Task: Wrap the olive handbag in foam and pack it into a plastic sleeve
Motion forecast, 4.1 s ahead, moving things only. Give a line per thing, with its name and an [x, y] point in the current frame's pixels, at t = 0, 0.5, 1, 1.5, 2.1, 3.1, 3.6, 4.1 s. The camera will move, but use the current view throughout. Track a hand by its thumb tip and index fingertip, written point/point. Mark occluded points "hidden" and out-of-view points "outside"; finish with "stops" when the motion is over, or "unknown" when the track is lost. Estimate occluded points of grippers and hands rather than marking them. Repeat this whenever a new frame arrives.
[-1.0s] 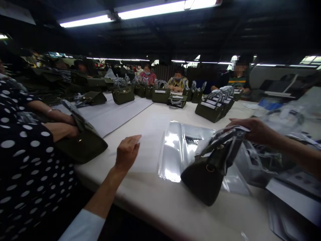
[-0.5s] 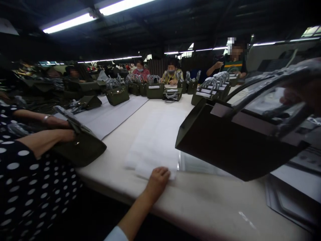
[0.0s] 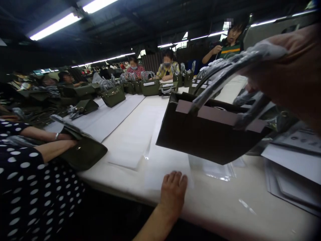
olive handbag: [211, 131] [175, 160] [177, 161] [177, 161] [177, 161] [177, 161] [177, 161] [167, 167]
white foam sheet: [168, 153] [173, 149] [172, 149] [174, 140] [166, 114] [167, 126] [177, 160] [179, 174]
left hand: [182, 181]/[186, 175] [191, 199]/[193, 187] [183, 204]/[182, 191] unknown
right hand: [234, 65]/[244, 79] [175, 129]/[180, 132] [188, 107]/[187, 104] [176, 105]/[176, 106] [157, 101]/[154, 96] [181, 123]/[170, 126] [179, 130]/[181, 110] [172, 122]/[172, 125]

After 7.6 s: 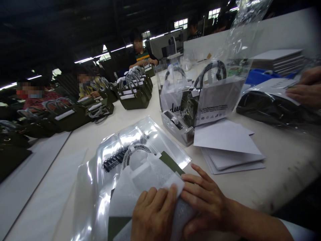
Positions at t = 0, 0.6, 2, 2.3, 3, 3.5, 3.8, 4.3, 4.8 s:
white foam sheet: [148, 191] [152, 186] hidden [145, 188] [143, 191] [143, 191] [142, 194] [146, 192] [143, 193]
piece of clear tape: hidden hidden [186, 128] [192, 136] [173, 192] [175, 194] [183, 198] hidden hidden
left hand: [171, 202]/[175, 187] [171, 186]/[177, 178] unknown
right hand: [187, 233]/[182, 195] [187, 232]/[186, 192] [188, 126]/[192, 127] [193, 138]/[198, 138] [172, 188]/[179, 195] [177, 198]/[177, 188] [186, 208]/[188, 188] [190, 193]/[183, 185] [149, 191]/[146, 159]

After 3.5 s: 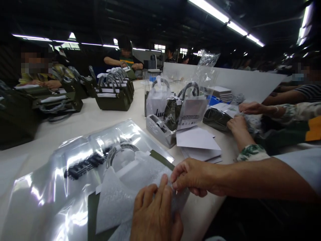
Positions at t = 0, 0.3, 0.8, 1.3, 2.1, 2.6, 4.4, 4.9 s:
white foam sheet: [135, 193] [136, 194] [139, 192] [137, 193] [149, 201] [143, 203] hidden hidden
piece of clear tape: [172, 185] [179, 188] hidden hidden hidden hidden hidden hidden
piece of clear tape: hidden hidden hidden hidden hidden hidden [170, 127] [176, 139]
left hand: [169, 210]/[172, 187] [171, 209]/[174, 183] [177, 215]/[190, 195] [184, 213]/[194, 195] [112, 236]/[111, 235] outside unknown
right hand: [175, 188]/[172, 181] [184, 195]/[182, 179] [190, 176]/[182, 172] [160, 177]/[146, 153] [116, 227]/[97, 232] outside [170, 127]/[173, 127] [175, 138]/[180, 139]

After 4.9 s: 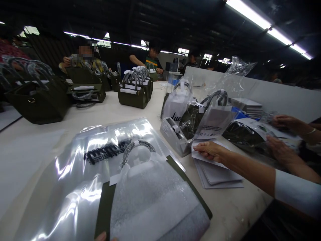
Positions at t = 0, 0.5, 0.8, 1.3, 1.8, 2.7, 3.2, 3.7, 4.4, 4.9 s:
olive handbag: [150, 199] [150, 199] [150, 199] [150, 199] [150, 199] [150, 199] [208, 173] [267, 145] [255, 158] [238, 155]
white foam sheet: hidden hidden [145, 217] [147, 215] [152, 216] [162, 210] [213, 178] [260, 147] [255, 159] [233, 158]
piece of clear tape: [193, 148] [193, 152] outside outside outside hidden hidden hidden hidden hidden
right hand: [193, 147]/[198, 149] [190, 154]/[196, 160] outside outside outside [128, 158]/[123, 139] unknown

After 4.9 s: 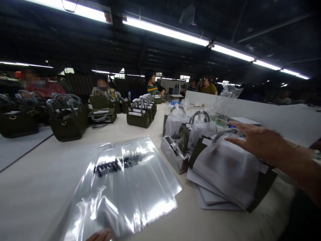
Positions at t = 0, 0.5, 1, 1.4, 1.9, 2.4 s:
clear printed plastic sleeve: [123, 187] [123, 187] [133, 183] [142, 178] [142, 176] [140, 176]
right hand: [227, 138]/[232, 122] [197, 193]/[192, 172] [146, 236]/[141, 220] [161, 211]/[157, 212] [159, 208]/[156, 209] [153, 201]/[157, 205]

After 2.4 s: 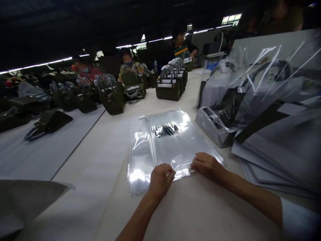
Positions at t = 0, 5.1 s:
clear printed plastic sleeve: [173, 144] [171, 154]
left hand: [173, 172]/[173, 176] [186, 159]/[186, 163]

